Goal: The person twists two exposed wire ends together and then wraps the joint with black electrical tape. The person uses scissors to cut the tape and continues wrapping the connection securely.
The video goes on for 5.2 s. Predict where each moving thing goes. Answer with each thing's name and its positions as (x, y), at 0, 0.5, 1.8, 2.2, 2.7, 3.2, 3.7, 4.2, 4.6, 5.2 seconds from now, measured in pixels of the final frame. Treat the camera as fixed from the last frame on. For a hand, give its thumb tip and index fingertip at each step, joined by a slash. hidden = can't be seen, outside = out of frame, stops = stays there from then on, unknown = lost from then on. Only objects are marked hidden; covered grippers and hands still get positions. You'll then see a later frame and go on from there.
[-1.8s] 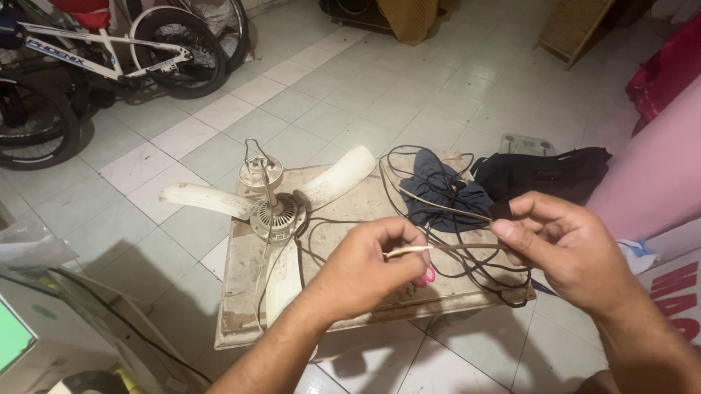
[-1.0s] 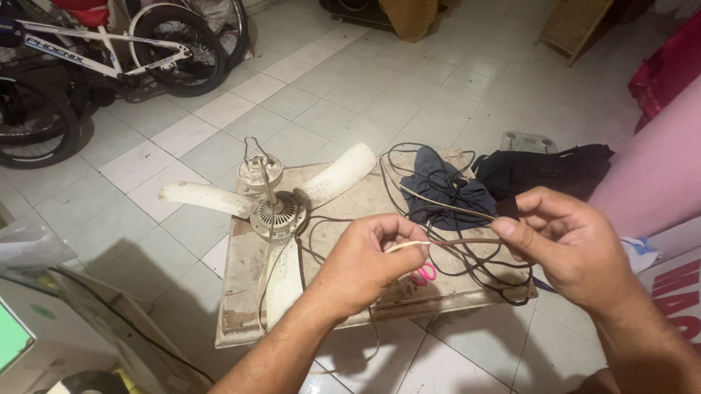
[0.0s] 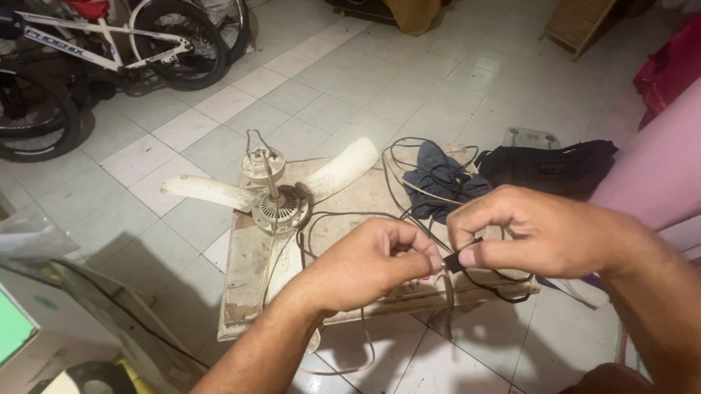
cream fan wire: (365, 326) (366, 331) (377, 323) (413, 244) (432, 247) (414, 250) (429, 255) (437, 264) (427, 261) (381, 343)
dark brown power cord: (449, 290) (452, 308) (469, 249) (478, 266) (480, 237) (490, 240) (508, 291) (530, 268) (507, 290) (508, 263)
strip of black electrical tape: (453, 262) (457, 259) (447, 236) (456, 224) (464, 242) (469, 264) (480, 268) (481, 276) (483, 279) (482, 272)
left hand: (437, 264)/(439, 270) (442, 269)/(448, 277) (437, 252)/(437, 257) (451, 238)/(431, 217) (453, 246)/(457, 228) (449, 253)/(450, 258) (467, 261)/(468, 259) (466, 283)/(460, 287) (472, 268)/(470, 271) (460, 270)/(454, 285)
right hand: (469, 264)/(482, 272) (457, 273)/(471, 279) (482, 254)/(473, 226) (483, 246)/(480, 216) (490, 248)/(482, 227) (490, 266)/(467, 233) (493, 255)/(482, 245) (490, 269)/(482, 257) (491, 267)/(483, 255) (495, 285)/(477, 241)

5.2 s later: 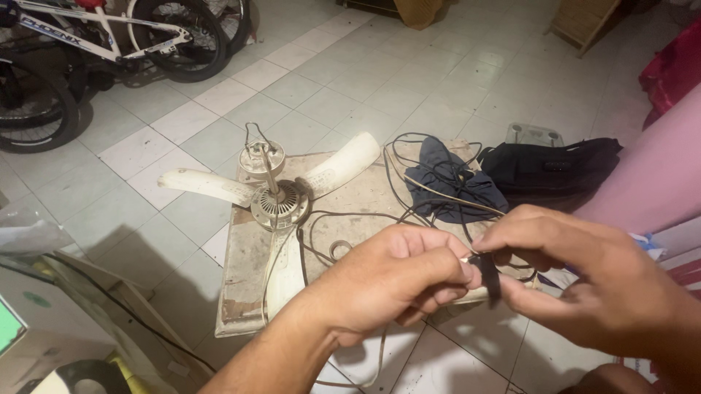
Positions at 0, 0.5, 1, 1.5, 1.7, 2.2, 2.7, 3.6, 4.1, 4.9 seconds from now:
cream fan wire: (382, 348) (381, 354) (439, 271) (362, 357) (365, 354) (430, 261) (438, 262) (453, 264) (447, 279) hidden
dark brown power cord: (517, 266) (498, 286) (503, 290) (494, 261) (492, 284) (501, 290) (501, 289) (503, 289) (497, 269) (504, 264)
strip of black electrical tape: (489, 275) (498, 268) (495, 261) (491, 238) (489, 233) (483, 240) (495, 231) (485, 260) (486, 284) (502, 281)
left hand: (467, 273)/(460, 289) (473, 278)/(477, 289) (491, 272)/(487, 284) (470, 254)/(467, 267) (469, 253)/(465, 263) (470, 256)/(471, 262) (479, 255)/(487, 230) (477, 264)/(467, 270) (490, 288)/(489, 291) (494, 297)/(492, 248)
right hand: (501, 288)/(483, 242) (500, 279)/(486, 253) (500, 274)/(491, 256) (505, 269)/(485, 221) (504, 267)/(493, 258) (499, 268)/(491, 264) (500, 264)/(494, 261) (501, 271)/(491, 262) (504, 287)/(490, 266) (520, 284)/(513, 270)

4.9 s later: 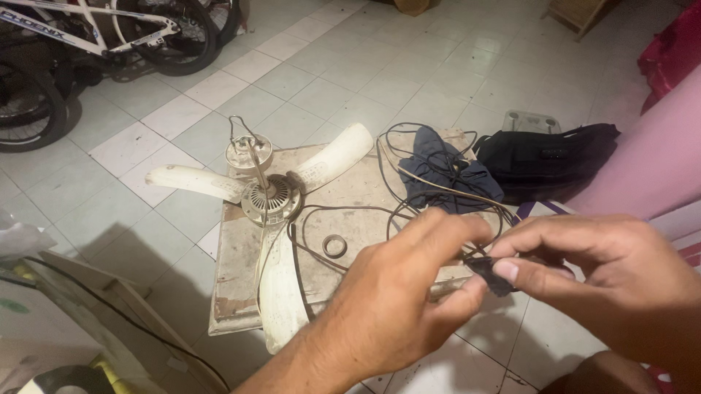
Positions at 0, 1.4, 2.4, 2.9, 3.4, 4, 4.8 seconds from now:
cream fan wire: hidden (424, 264) (435, 275) (447, 269) (430, 269) (445, 268) (421, 272)
dark brown power cord: (495, 257) (501, 286) (503, 287) (507, 292) (498, 285) (503, 282) (497, 282)
strip of black electrical tape: (492, 276) (484, 243) (492, 240) (494, 243) (471, 236) (477, 238) (475, 249)
left hand: (481, 294)/(480, 242) (479, 253)/(480, 260) (487, 255)/(486, 252) (483, 261)/(475, 258) (465, 260)/(462, 263) (480, 273)/(474, 270) (465, 253)/(469, 247)
right hand: (512, 278)/(505, 263) (501, 275)/(495, 260) (503, 265)/(495, 248) (505, 252)/(504, 255) (500, 265)/(492, 261) (500, 266)/(494, 260) (487, 270)/(480, 265)

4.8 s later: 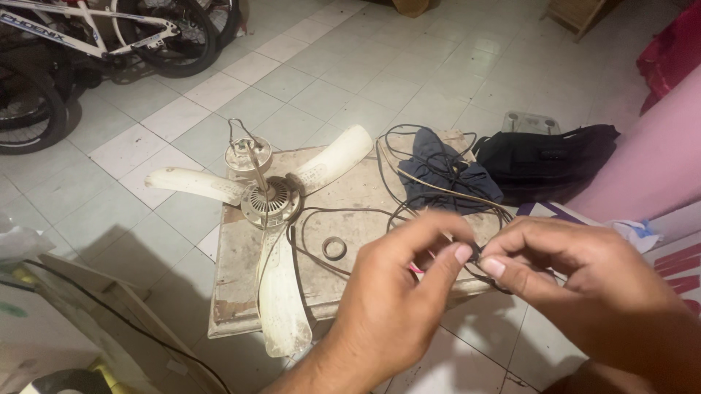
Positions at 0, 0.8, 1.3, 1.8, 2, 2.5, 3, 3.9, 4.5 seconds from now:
cream fan wire: (421, 275) (439, 283) (440, 277) (440, 269) (442, 277) (448, 279) (445, 278) (442, 277) (436, 278)
dark brown power cord: (496, 285) (492, 281) (503, 285) (512, 273) (519, 272) (499, 269) (494, 277) (500, 297) (489, 289)
strip of black electrical tape: (474, 252) (471, 273) (484, 273) (483, 262) (488, 263) (496, 259) (485, 271) (477, 263) (478, 259)
left hand: (464, 256)/(468, 250) (480, 307)/(474, 282) (473, 293)/(485, 253) (472, 276)/(470, 255) (483, 276)/(480, 260) (490, 282)/(492, 262) (477, 271)/(480, 273) (472, 283)/(468, 287) (469, 270)/(465, 250)
right hand: (487, 272)/(479, 267) (497, 283)/(484, 265) (506, 280)/(492, 273) (502, 301)/(490, 259) (492, 287)/(495, 255) (510, 271)/(510, 254) (500, 292)/(492, 272) (496, 273)/(490, 254) (494, 279)/(482, 269)

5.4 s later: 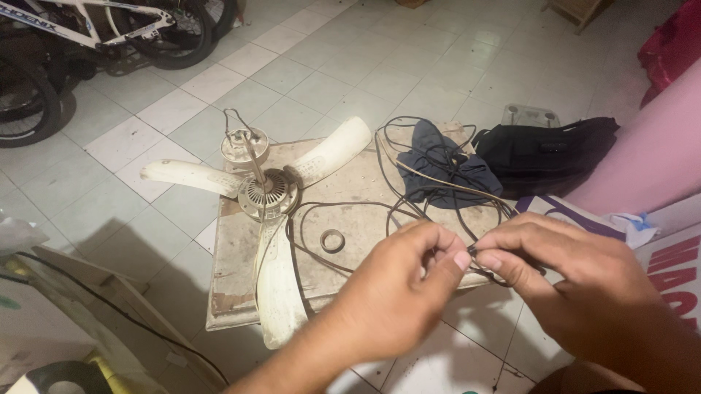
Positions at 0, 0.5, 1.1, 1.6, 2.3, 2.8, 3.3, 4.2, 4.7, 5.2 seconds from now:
cream fan wire: (424, 271) hidden hidden hidden (438, 301) (435, 315) (440, 294) stops
dark brown power cord: (493, 278) (483, 273) (487, 268) (492, 275) (499, 269) (499, 272) (486, 248) (492, 236) (484, 237) (473, 235)
strip of black electrical tape: (472, 253) (475, 262) (471, 259) (469, 256) (471, 269) (481, 264) (458, 259) (469, 252) (464, 259) (460, 255)
left hand: (469, 258)/(464, 263) (470, 261)/(472, 275) (474, 271)/(461, 290) (458, 255)/(467, 277) (462, 252)/(480, 272) (474, 274)/(482, 291) (453, 239)/(472, 258) (459, 239)/(483, 256) (455, 237)/(478, 253) (450, 238)/(472, 251)
right hand: (485, 272)/(482, 251) (488, 274)/(479, 248) (490, 291)/(475, 268) (494, 265)/(482, 253) (508, 262)/(487, 250) (501, 266)/(482, 257) (501, 258)/(506, 235) (493, 266)/(496, 245) (478, 273)/(474, 238) (481, 275)/(471, 248)

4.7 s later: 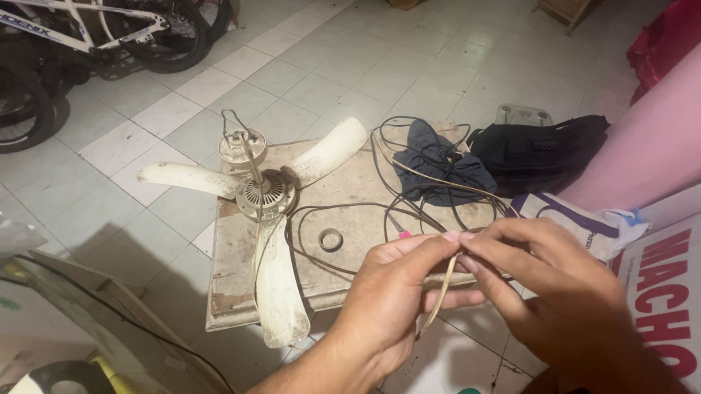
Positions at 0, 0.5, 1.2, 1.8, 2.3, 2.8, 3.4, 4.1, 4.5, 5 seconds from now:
cream fan wire: (444, 290) (442, 289) (455, 291) (447, 296) (451, 297) stops
dark brown power cord: (480, 232) (468, 231) (471, 237) (472, 243) (470, 245) (470, 242) (462, 239) (465, 247) (469, 254) (459, 241)
strip of black electrical tape: (460, 254) (456, 251) (461, 238) (461, 243) (459, 245) (450, 243) (449, 239) (452, 249) (452, 244) (449, 238)
left hand: (451, 233)/(473, 248) (446, 234)/(467, 246) (459, 243)/(465, 247) (459, 257)/(461, 255) (458, 259)/(462, 258) (452, 253)/(462, 267) (455, 246)/(453, 269) (462, 255)/(467, 273) (449, 252)/(458, 269) (452, 248)/(460, 264)
right hand: (474, 268)/(469, 234) (477, 270)/(467, 244) (483, 264)/(479, 246) (484, 271)/(475, 256) (490, 264)/(482, 255) (489, 263)/(473, 238) (484, 279)/(469, 249) (473, 265)/(471, 274) (479, 271)/(487, 238) (472, 262)/(474, 252)

